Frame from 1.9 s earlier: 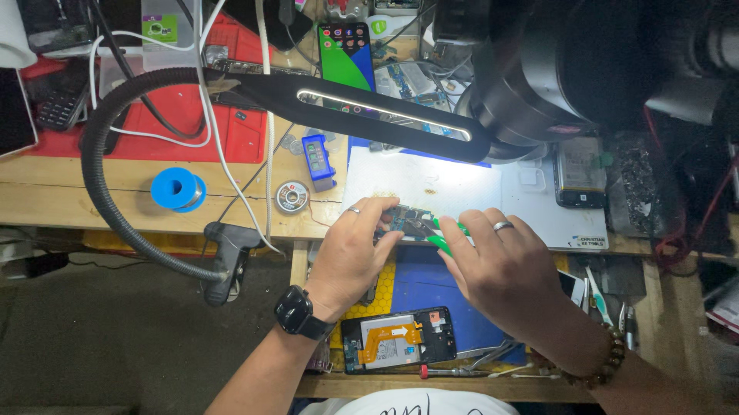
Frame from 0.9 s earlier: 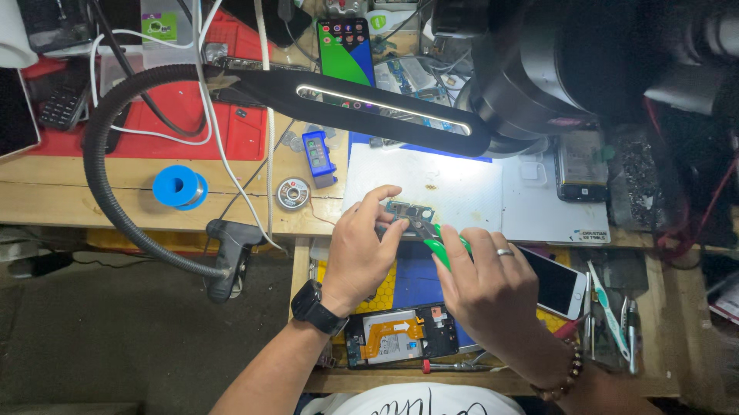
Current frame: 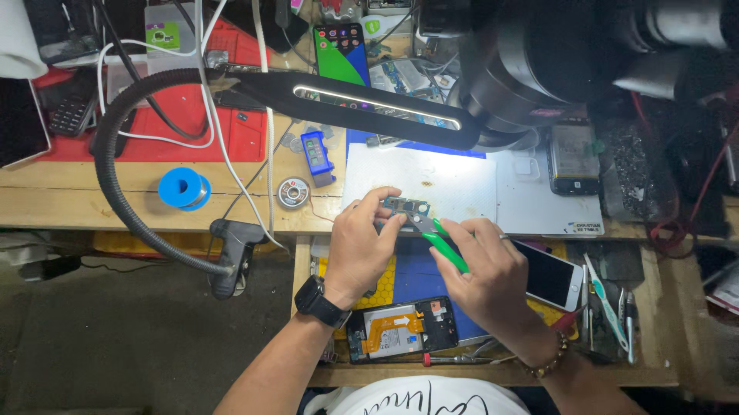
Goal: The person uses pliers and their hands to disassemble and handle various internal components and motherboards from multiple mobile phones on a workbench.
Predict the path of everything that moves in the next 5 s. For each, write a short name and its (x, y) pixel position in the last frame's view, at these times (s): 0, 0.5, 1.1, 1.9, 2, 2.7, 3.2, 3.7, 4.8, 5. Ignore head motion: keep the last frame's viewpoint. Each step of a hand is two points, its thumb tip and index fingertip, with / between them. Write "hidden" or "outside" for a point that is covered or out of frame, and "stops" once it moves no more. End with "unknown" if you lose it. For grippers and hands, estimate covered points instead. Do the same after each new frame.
green-handled cutting pliers: (441, 240) (450, 237) (450, 234) (444, 236) (444, 236) (439, 230) (448, 230) (455, 229) (477, 239) (481, 235)
teal phone motherboard: (405, 211) (407, 213) (407, 212) (406, 210) (406, 210) (407, 213) (411, 217) (414, 219) (418, 218) (420, 222)
left hand: (401, 218)/(398, 192) (402, 219)/(400, 193) (401, 218)/(400, 192) (403, 220)/(396, 187) (404, 221)/(397, 187) (405, 220)/(396, 188) (412, 232)/(402, 194) (419, 235)/(410, 199) (414, 223)/(410, 216) (416, 230)/(406, 210)
right hand: (437, 252)/(441, 222) (441, 249)/(444, 220) (440, 246)/(445, 221) (437, 252)/(447, 217) (437, 253)/(446, 218) (440, 247)/(441, 214) (447, 246)/(467, 226) (453, 244)/(479, 230) (453, 256)/(488, 244) (458, 248)/(487, 230)

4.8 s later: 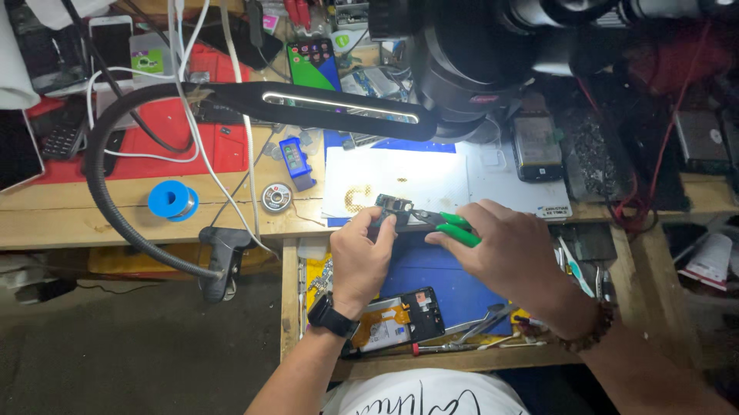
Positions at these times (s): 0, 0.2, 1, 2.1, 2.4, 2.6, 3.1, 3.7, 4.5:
green-handled cutting pliers: (450, 226) (454, 222) (452, 189) (444, 173) stops
teal phone motherboard: (395, 211) (398, 216) (389, 195) (392, 209) stops
left hand: (392, 216)/(388, 210) (394, 223)/(383, 205) (384, 196)/(384, 174) (390, 209)/(387, 191) (392, 210)/(389, 192) stops
right hand: (429, 243)/(461, 230) (434, 236)/(459, 216) (442, 205)/(456, 174) (399, 209)/(401, 197) (403, 206)/(403, 199) (404, 206)/(403, 199) (406, 203)/(405, 201) (406, 204)/(406, 201) (415, 205)/(409, 196)

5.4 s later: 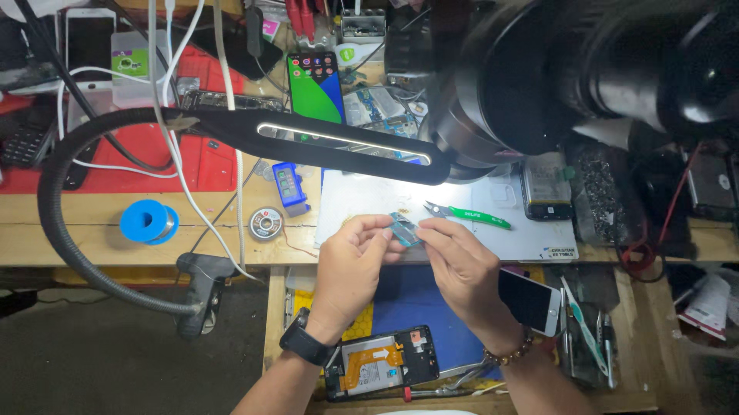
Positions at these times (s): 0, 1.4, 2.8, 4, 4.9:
teal phone motherboard: (403, 231) (418, 200) (434, 196) (441, 190) (439, 191)
left hand: (387, 230)/(393, 219) (398, 204)/(403, 194) (412, 196)/(421, 186) (412, 194)/(416, 182) (418, 194)/(425, 181)
right hand: (425, 241)/(420, 230) (435, 206)/(436, 192) (455, 208)/(450, 191) (467, 201)/(471, 189) (549, 38)/(532, 34)

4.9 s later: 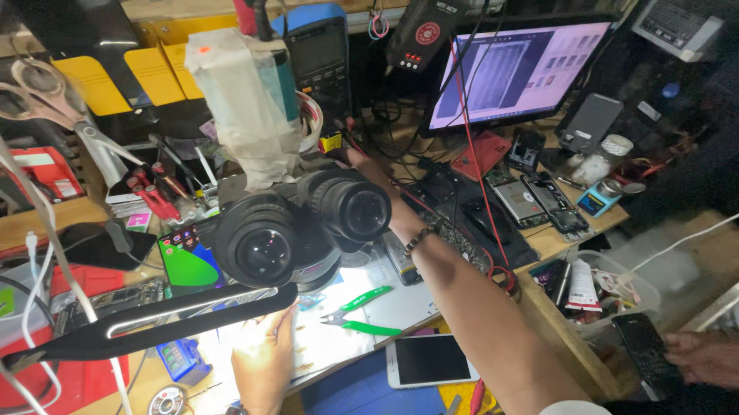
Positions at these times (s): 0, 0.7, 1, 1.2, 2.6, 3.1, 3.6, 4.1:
right hand: (337, 159)/(325, 161) (336, 161)/(335, 167) (340, 159)/(334, 172) (339, 160)/(334, 170) (335, 171)/(341, 179) (336, 152)/(338, 172) (331, 163)/(329, 172) (335, 167)/(327, 166)

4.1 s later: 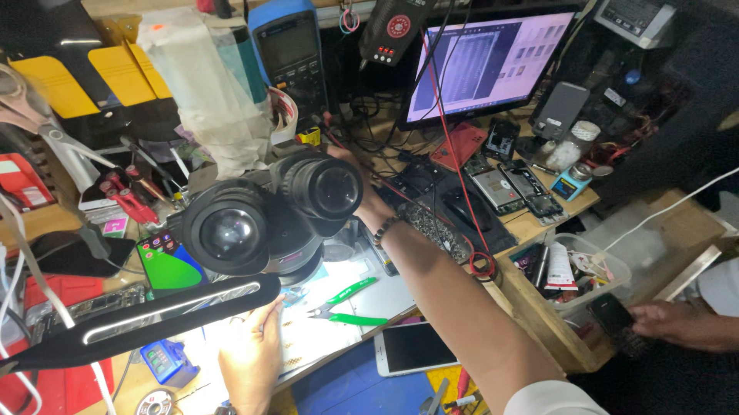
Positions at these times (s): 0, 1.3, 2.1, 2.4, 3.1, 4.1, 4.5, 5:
teal phone motherboard: (292, 299) (286, 321) (281, 349) (294, 365) (296, 388) outside outside outside
left hand: (278, 307)/(278, 297) (264, 327)/(263, 319) (260, 361)/(258, 350) (265, 389)/(264, 376) outside/(260, 401) outside outside outside
right hand: (309, 162)/(301, 160) (324, 170)/(326, 173) (342, 188)/(345, 186) (322, 345)/(309, 345) (304, 380)/(297, 381) (328, 413)/(319, 400) outside/(332, 404) (406, 361)/(403, 355)

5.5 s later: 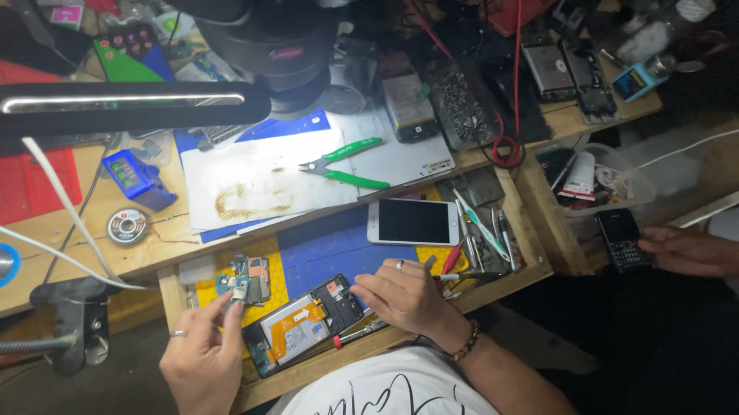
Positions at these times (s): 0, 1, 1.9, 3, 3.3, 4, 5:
white keypad circuit board: hidden hidden hidden (553, 304) (549, 302) (426, 277) (362, 246)
dark phone inner frame with yellow edges: hidden hidden hidden (548, 291) (540, 294) (433, 259) (269, 251)
left hand: (235, 304)/(225, 291) (204, 304)/(216, 301) (196, 305)/(210, 317) (206, 299)/(213, 312) (212, 294)/(215, 309) (322, 313)/(314, 293) (293, 246)/(291, 229)
right hand: (355, 289)/(360, 279) (354, 289)/(362, 280) (425, 287)/(421, 276) (522, 317)/(535, 247) (527, 302)/(522, 263) (413, 311)/(399, 299) (331, 258)/(308, 250)

